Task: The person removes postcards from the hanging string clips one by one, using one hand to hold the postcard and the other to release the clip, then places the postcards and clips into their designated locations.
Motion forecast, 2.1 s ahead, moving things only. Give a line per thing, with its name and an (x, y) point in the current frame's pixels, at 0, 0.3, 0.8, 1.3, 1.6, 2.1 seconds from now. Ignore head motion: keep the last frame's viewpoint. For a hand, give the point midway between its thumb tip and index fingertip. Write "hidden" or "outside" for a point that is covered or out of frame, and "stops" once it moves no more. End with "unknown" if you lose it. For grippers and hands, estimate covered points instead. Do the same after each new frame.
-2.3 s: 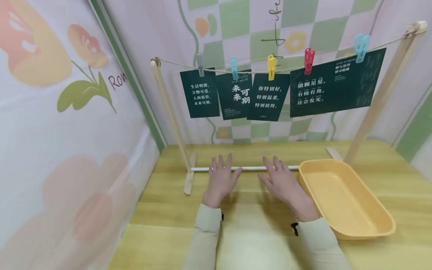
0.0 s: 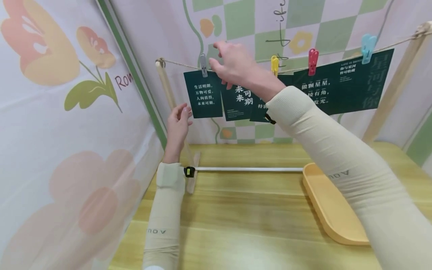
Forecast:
gray clothespin: (203, 65) (203, 66) (204, 68) (204, 71) (202, 70) (199, 48)
right hand: (219, 52) (214, 53) (209, 63) (207, 62) (206, 59) (203, 36)

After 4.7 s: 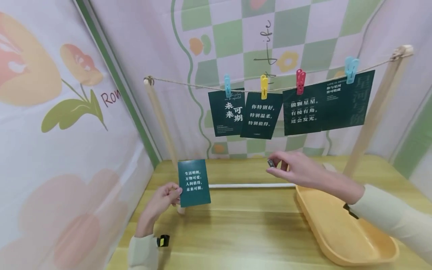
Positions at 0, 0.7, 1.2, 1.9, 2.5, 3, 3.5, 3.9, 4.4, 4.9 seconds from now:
dark green postcard reading 生活明朗: (194, 182) (200, 202) (204, 215) (203, 224) stops
gray clothespin: (271, 163) (298, 180) (312, 192) hidden hidden (321, 201) stops
left hand: (191, 192) (197, 208) (200, 222) (200, 230) (201, 232) (201, 230) (199, 202) (198, 182) (197, 167) (198, 150)
right hand: (276, 169) (303, 186) (322, 197) (324, 197) (321, 197) (315, 187) (290, 182) (278, 176) (274, 144) (270, 123)

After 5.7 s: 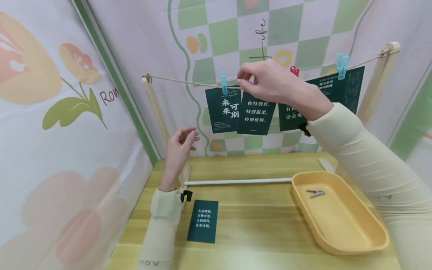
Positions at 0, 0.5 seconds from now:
left hand: (205, 130) (211, 118)
right hand: (248, 83) (238, 76)

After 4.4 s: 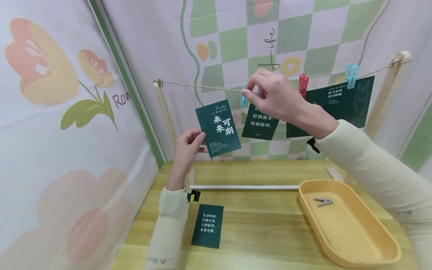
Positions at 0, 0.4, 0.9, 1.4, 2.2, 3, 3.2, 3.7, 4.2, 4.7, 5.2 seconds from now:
dark green postcard reading 未来可期: (218, 128) (218, 139) (209, 149) (211, 154) (208, 176) (214, 196) (213, 201) (210, 206) (204, 213) (203, 219) (205, 219)
light blue clothespin: (244, 97) (252, 114) (265, 138) (275, 150) (290, 172) hidden hidden hidden hidden (327, 212) (327, 212)
left hand: (215, 133) (215, 144) (208, 153) (206, 160) (204, 188) (203, 208) (202, 212) (206, 218) (204, 219) (204, 221) (205, 215)
right hand: (255, 94) (264, 115) (273, 141) (282, 154) (296, 172) (316, 193) (323, 201) (328, 209) (327, 210) (324, 203) (311, 174)

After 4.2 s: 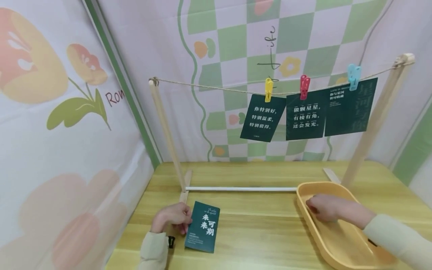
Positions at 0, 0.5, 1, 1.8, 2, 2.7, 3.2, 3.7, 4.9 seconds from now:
left hand: (200, 223) (200, 224) (201, 218) (227, 190) (234, 184) (246, 158) (243, 147) (248, 139) (254, 144)
right hand: (325, 213) (322, 206) (310, 177) (304, 144) (308, 136) (316, 98) (293, 84) (278, 71) (274, 79)

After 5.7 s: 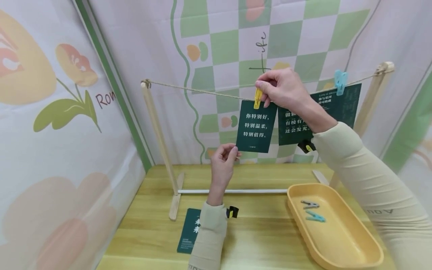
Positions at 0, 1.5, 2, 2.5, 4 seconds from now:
dark green postcard reading 你特别好: (257, 127) (250, 127) (243, 126) (234, 131) (216, 163)
yellow clothespin: (258, 97) (264, 86) (266, 93) (273, 110) (295, 170)
left hand: (246, 147) (241, 148) (238, 150) (231, 154) (206, 181)
right hand: (264, 85) (271, 70) (272, 83) (277, 104) (295, 176)

